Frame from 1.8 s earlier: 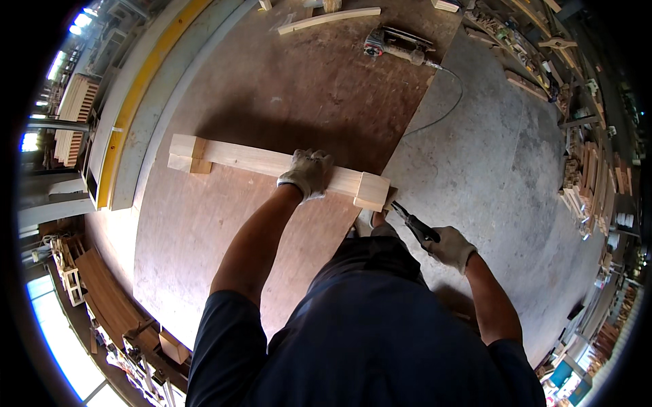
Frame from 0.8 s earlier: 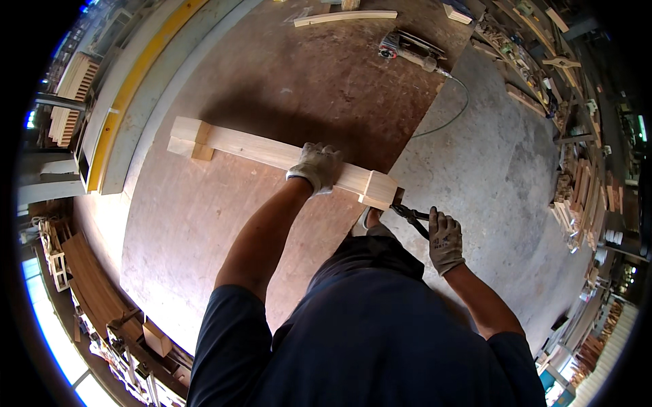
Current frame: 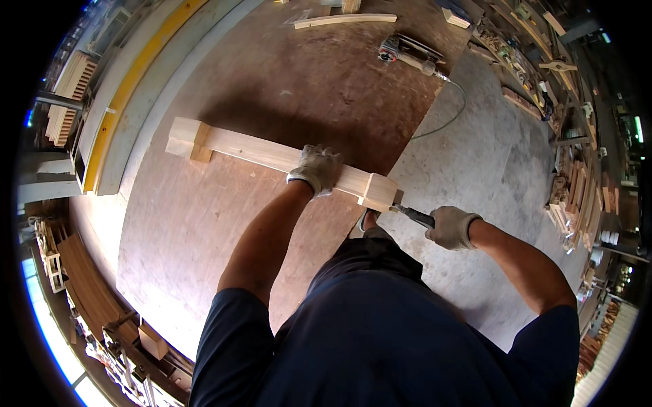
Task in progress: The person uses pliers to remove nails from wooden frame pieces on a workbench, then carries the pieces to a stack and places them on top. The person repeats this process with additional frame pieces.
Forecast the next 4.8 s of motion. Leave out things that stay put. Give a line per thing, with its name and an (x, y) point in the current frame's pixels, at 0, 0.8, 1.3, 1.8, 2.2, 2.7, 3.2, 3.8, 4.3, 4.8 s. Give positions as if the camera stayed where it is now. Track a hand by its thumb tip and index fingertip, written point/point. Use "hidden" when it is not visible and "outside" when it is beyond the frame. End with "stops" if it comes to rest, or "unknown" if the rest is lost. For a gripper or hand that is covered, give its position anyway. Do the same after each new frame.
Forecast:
black pliers: (419, 217) (422, 214) (424, 213) (420, 213) (418, 222) (404, 229) (418, 220) (417, 207) (414, 206) (432, 201)
right hand: (431, 235)/(440, 233) (443, 225)/(445, 221) (445, 225)/(446, 225) (434, 228)/(443, 225) (426, 235)/(432, 234) (404, 246)/(403, 243) (416, 233)/(411, 239) (438, 220)/(439, 199) (435, 219)/(435, 198) (443, 218)/(446, 205)

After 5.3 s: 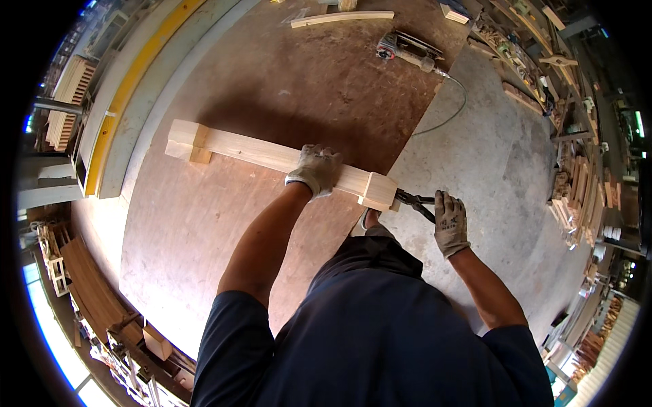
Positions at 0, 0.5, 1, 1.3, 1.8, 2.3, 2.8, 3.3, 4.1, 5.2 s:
light wooden frame piece with block ends: (281, 159) (282, 159) (281, 159) (281, 158) (282, 158) (281, 159) (281, 159) (282, 162) (280, 161) (290, 176)
black pliers: (418, 202) (417, 203) (416, 203) (420, 210) (426, 209) (421, 207) (421, 208) (423, 213) (416, 166) hidden
left hand: (329, 179)/(335, 161) (328, 178)/(334, 160) (329, 180)/(337, 158) (330, 180)/(339, 159) (330, 178)/(337, 160) (330, 176)/(337, 156) (330, 175)/(336, 159) (329, 175)/(333, 163) (330, 172)/(332, 166) (341, 203)/(340, 188)
right hand: (441, 213)/(440, 190) (437, 213)/(437, 189) (438, 213)/(435, 191) (441, 226)/(438, 208) (438, 225)/(443, 222) (437, 220)/(445, 220) (426, 222)/(435, 228) (423, 225)/(430, 225) (407, 182)/(413, 182) (381, 222)/(377, 220)

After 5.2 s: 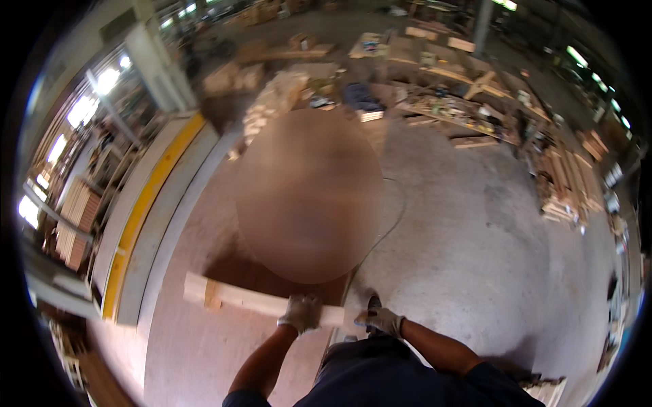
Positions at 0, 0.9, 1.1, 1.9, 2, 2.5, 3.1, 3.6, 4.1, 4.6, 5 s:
light wooden frame piece with block ends: (273, 305) (394, 354) (411, 354) (464, 313) (472, 307) (508, 331) (534, 356) (535, 376) (533, 380) stops
left hand: (321, 317)/(317, 305) (362, 345)/(349, 339) (386, 345)/(371, 340) (467, 309)/(456, 305) (477, 302)/(465, 301) (513, 328)/(507, 321) (534, 363)/(528, 352) (549, 365)/(544, 367) (544, 374)/(539, 370) (532, 387)/(527, 384) (527, 390)/(522, 386)
right hand: (357, 322)/(356, 321) (453, 358)/(450, 358) (471, 360)/(465, 362) (464, 392)/(452, 392) (467, 389)/(456, 389) (493, 382)/(484, 384) (533, 368)/(534, 367) (530, 373)/(517, 386) (539, 375)/(529, 377) (548, 368)/(533, 371) (545, 370)/(531, 374)

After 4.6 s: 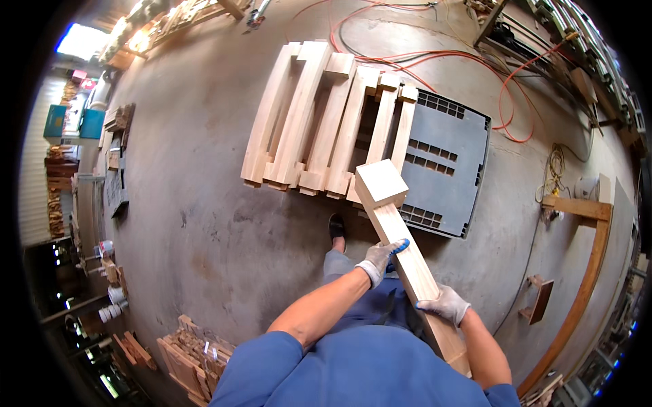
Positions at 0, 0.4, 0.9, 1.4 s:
light wooden frame piece with block ends: (418, 275) (414, 263) (417, 184) (402, 152)
left hand: (403, 241)/(401, 241) (407, 234)/(404, 237) (339, 281)/(322, 262) (340, 274)/(320, 257)
right hand: (417, 304)/(423, 288) (405, 289)/(417, 276) (409, 185)/(419, 184) (391, 151)/(406, 150)

